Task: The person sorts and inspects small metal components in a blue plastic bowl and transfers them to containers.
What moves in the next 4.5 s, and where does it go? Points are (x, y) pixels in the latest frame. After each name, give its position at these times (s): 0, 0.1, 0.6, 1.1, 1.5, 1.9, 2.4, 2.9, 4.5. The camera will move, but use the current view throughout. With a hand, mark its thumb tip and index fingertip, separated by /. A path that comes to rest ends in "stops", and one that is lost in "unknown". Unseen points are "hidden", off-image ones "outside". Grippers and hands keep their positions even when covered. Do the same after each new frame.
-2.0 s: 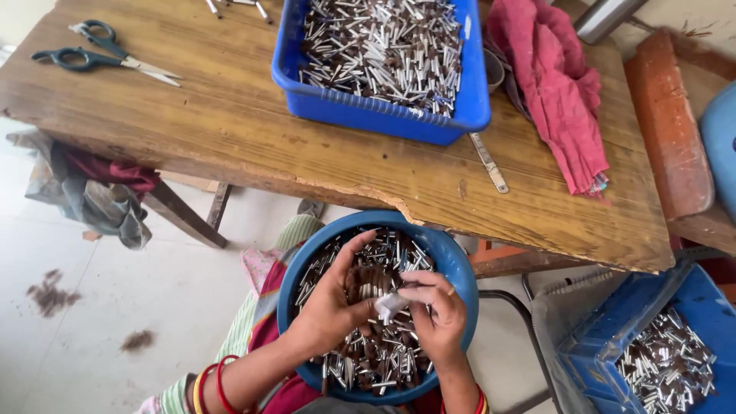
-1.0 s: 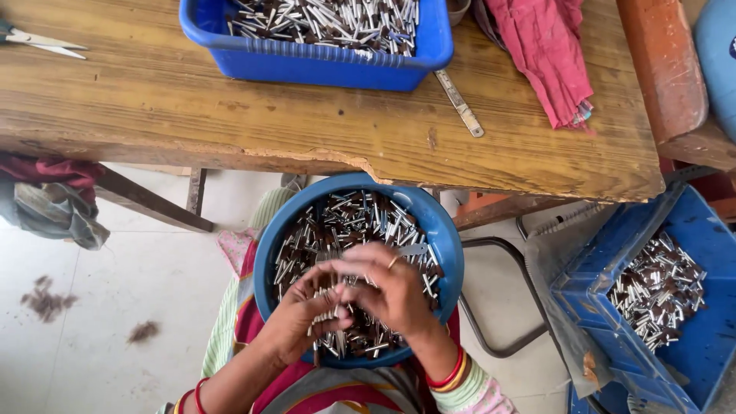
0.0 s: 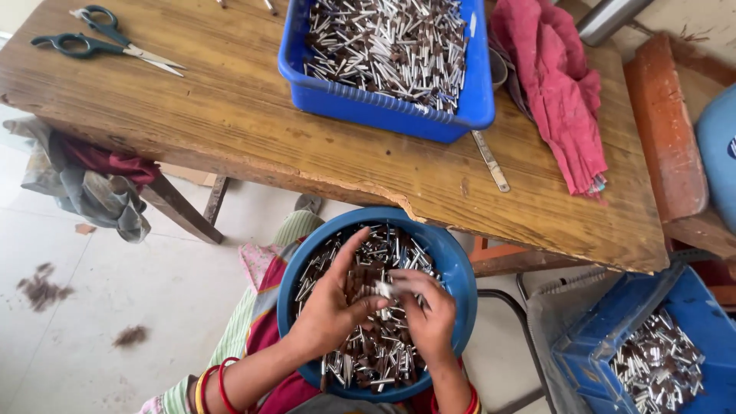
metal comb: (400, 287) (395, 283) (390, 294) (402, 284) (414, 275) (414, 275) (397, 277) (393, 270) (393, 270)
bunch of metal-ferruled brush tips: (368, 287) (376, 297) (369, 281) (370, 287) (375, 308) (383, 316) (369, 300) (349, 348) (370, 324)
left hand: (390, 312)/(375, 232) (391, 313)/(375, 232) (390, 305)/(382, 239) (393, 298)/(390, 264) (381, 295)/(389, 279) (378, 320)/(395, 268) (374, 317)/(391, 266) (370, 329)/(381, 311) (378, 304)/(388, 286)
right hand: (400, 284)/(395, 277) (402, 284)/(396, 279) (406, 282)/(402, 275) (389, 288)/(378, 264) (350, 358)/(372, 273) (384, 302)/(405, 304) (402, 285)/(419, 298) (341, 366)/(334, 316) (365, 336)/(358, 295)

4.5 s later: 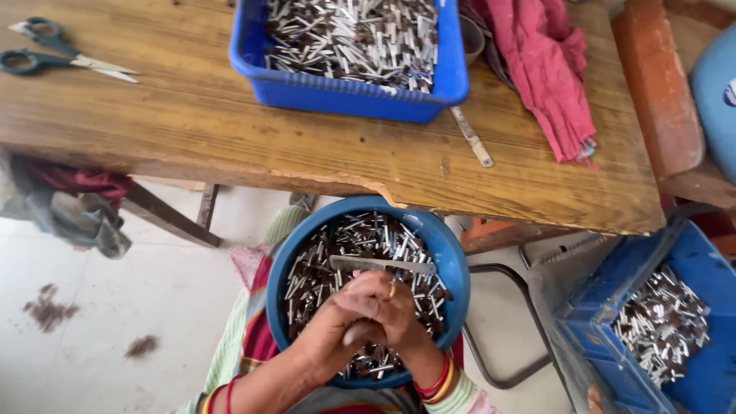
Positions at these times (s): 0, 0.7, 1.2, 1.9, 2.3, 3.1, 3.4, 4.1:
metal comb: (382, 265) (382, 265) (382, 265) (372, 290) (382, 275) (391, 273) (395, 272) hidden
bunch of metal-ferruled brush tips: (359, 324) hidden hidden (352, 288) (372, 299) (382, 301) (381, 292) outside
right hand: (352, 338)/(342, 296) (374, 288)/(371, 280) (357, 355)/(349, 296) (393, 288)/(376, 289) (388, 283)/(381, 275) (400, 271)/(395, 268) (401, 274)/(399, 268) (347, 280)/(351, 274)

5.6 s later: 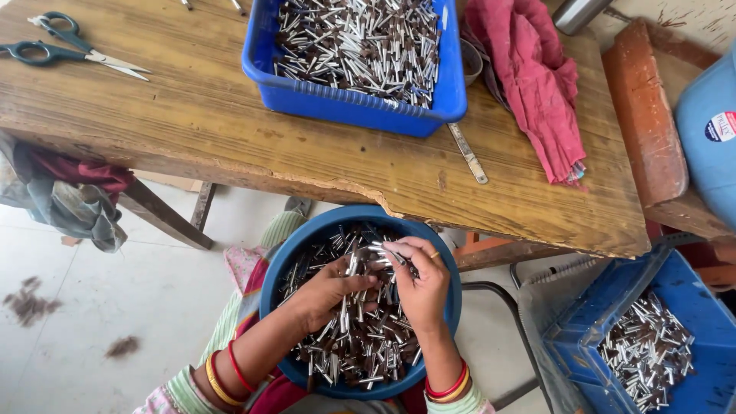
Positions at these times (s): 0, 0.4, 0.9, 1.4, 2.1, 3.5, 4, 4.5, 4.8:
bunch of metal-ferruled brush tips: (366, 267) (361, 287) (369, 276) (364, 295) (358, 285) (366, 296) (397, 280) (394, 275) (379, 325)
left hand: (373, 277)/(378, 263) (375, 281)/(377, 262) (371, 291)/(368, 241) (377, 284)/(382, 257) (371, 273)/(379, 256) (375, 289)/(375, 260) (348, 298)/(366, 259) (355, 294)/(372, 275) (385, 356)/(398, 308)
right hand: (387, 256)/(387, 247) (343, 319)/(358, 244) (362, 286)/(360, 259) (348, 314)/(363, 246) (388, 268)/(386, 258) (352, 318)/(369, 246) (405, 258)/(405, 269) (413, 249)/(413, 267) (358, 299)/(381, 309)

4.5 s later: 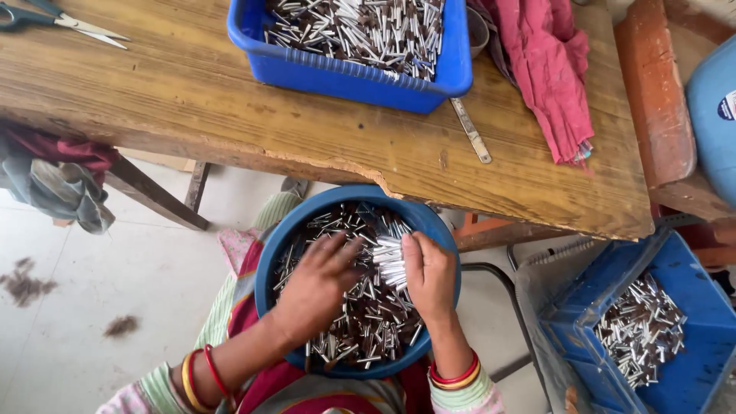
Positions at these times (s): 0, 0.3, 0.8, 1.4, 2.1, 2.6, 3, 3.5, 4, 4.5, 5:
metal comb: hidden hidden hidden hidden (372, 265) (374, 264) (372, 281) (375, 272) (388, 271) (401, 269) (401, 269)
bunch of metal-ferruled brush tips: (392, 262) (378, 313) (334, 254) (338, 308) (352, 288) (363, 288) (345, 272) (350, 265) (357, 273) (359, 298) (354, 289)
left hand: (352, 283)/(369, 263) (384, 343)/(397, 295) (345, 264)/(348, 242) (356, 297)/(365, 266) (365, 298)/(350, 222) (378, 307)/(366, 221) (363, 290)/(350, 213) (377, 288)/(367, 207) (373, 287)/(366, 243) (365, 273)/(372, 263) (351, 264)/(360, 252)
right hand: (411, 235)/(412, 253) (356, 287)/(379, 296) (384, 256)/(387, 227) (345, 296)/(349, 268) (383, 262)/(372, 257) (383, 265)/(376, 255) (389, 272)/(385, 269) (389, 267)/(388, 265) (374, 262)/(363, 250) (334, 327)/(363, 241) (335, 335)/(347, 251)

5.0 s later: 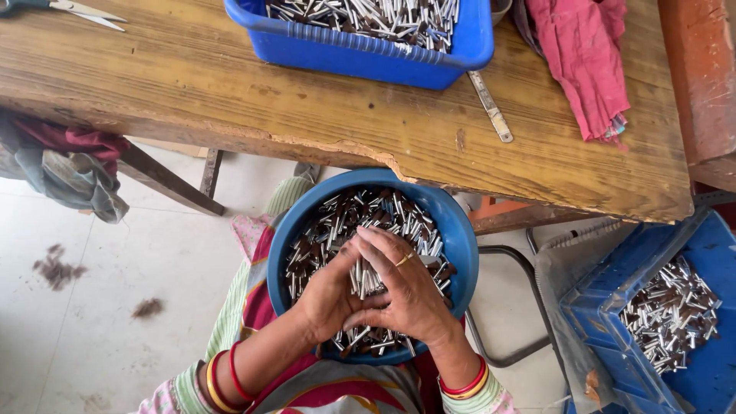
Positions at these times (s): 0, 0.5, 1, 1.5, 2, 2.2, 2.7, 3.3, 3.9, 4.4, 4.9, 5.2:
metal comb: (423, 261) (423, 261) (396, 243) (386, 248) (386, 244) (383, 251) (383, 281) (378, 258) (361, 250) (361, 250) (372, 254) (383, 233)
bunch of metal-ferruled brush tips: (367, 277) (351, 314) (343, 260) (372, 279) (367, 268) (369, 265) (359, 256) (368, 261) (365, 302) (359, 312) (340, 281) (340, 268)
left hand: (364, 252)/(373, 239) (367, 306)/(375, 279) (354, 260)/(353, 218) (383, 296)/(367, 210) (388, 289)/(370, 201) (385, 281)/(360, 195) (379, 275)/(351, 185) (381, 278)/(360, 197) (386, 270)/(388, 255) (373, 301)/(379, 269) (350, 269)/(355, 241) (351, 254)/(355, 220)
right hand: (347, 323)/(360, 239) (338, 340)/(334, 294) (407, 252)/(408, 246) (390, 255)/(383, 244) (401, 253)/(387, 237) (404, 247)/(399, 244) (403, 259)/(399, 259) (403, 246)/(395, 243) (340, 337)/(330, 279) (340, 336)/(344, 272) (373, 263)/(370, 251) (400, 248)/(397, 234)

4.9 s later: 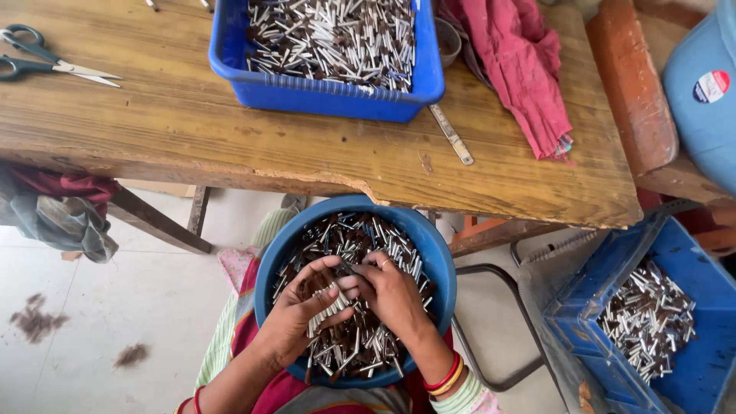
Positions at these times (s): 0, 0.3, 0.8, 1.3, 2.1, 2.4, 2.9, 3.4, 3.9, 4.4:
metal comb: (354, 269) (363, 249) (358, 271) (358, 274) (364, 274) (365, 270) (368, 292) (363, 280) (359, 269) (359, 269)
bunch of metal-ferruled brush tips: (327, 299) (326, 287) (340, 289) (342, 279) (346, 282) (347, 285) (336, 275) (353, 286) (348, 316) (323, 347)
left hand: (335, 287)/(339, 260) (336, 272)/(338, 240) (355, 309)/(328, 223) (360, 296)/(335, 221) (359, 300)/(339, 219) (361, 304)/(339, 221) (354, 294)/(341, 224) (374, 296)/(363, 248) (347, 302)/(352, 293) (346, 334)/(357, 296)
right hand: (358, 281)/(354, 270) (383, 265)/(379, 252) (380, 268)/(371, 262) (389, 269)/(380, 267) (395, 270)/(382, 265) (389, 267)/(381, 264) (382, 277)/(382, 278) (374, 266)/(369, 258) (323, 335)/(324, 276) (309, 373)/(285, 325)

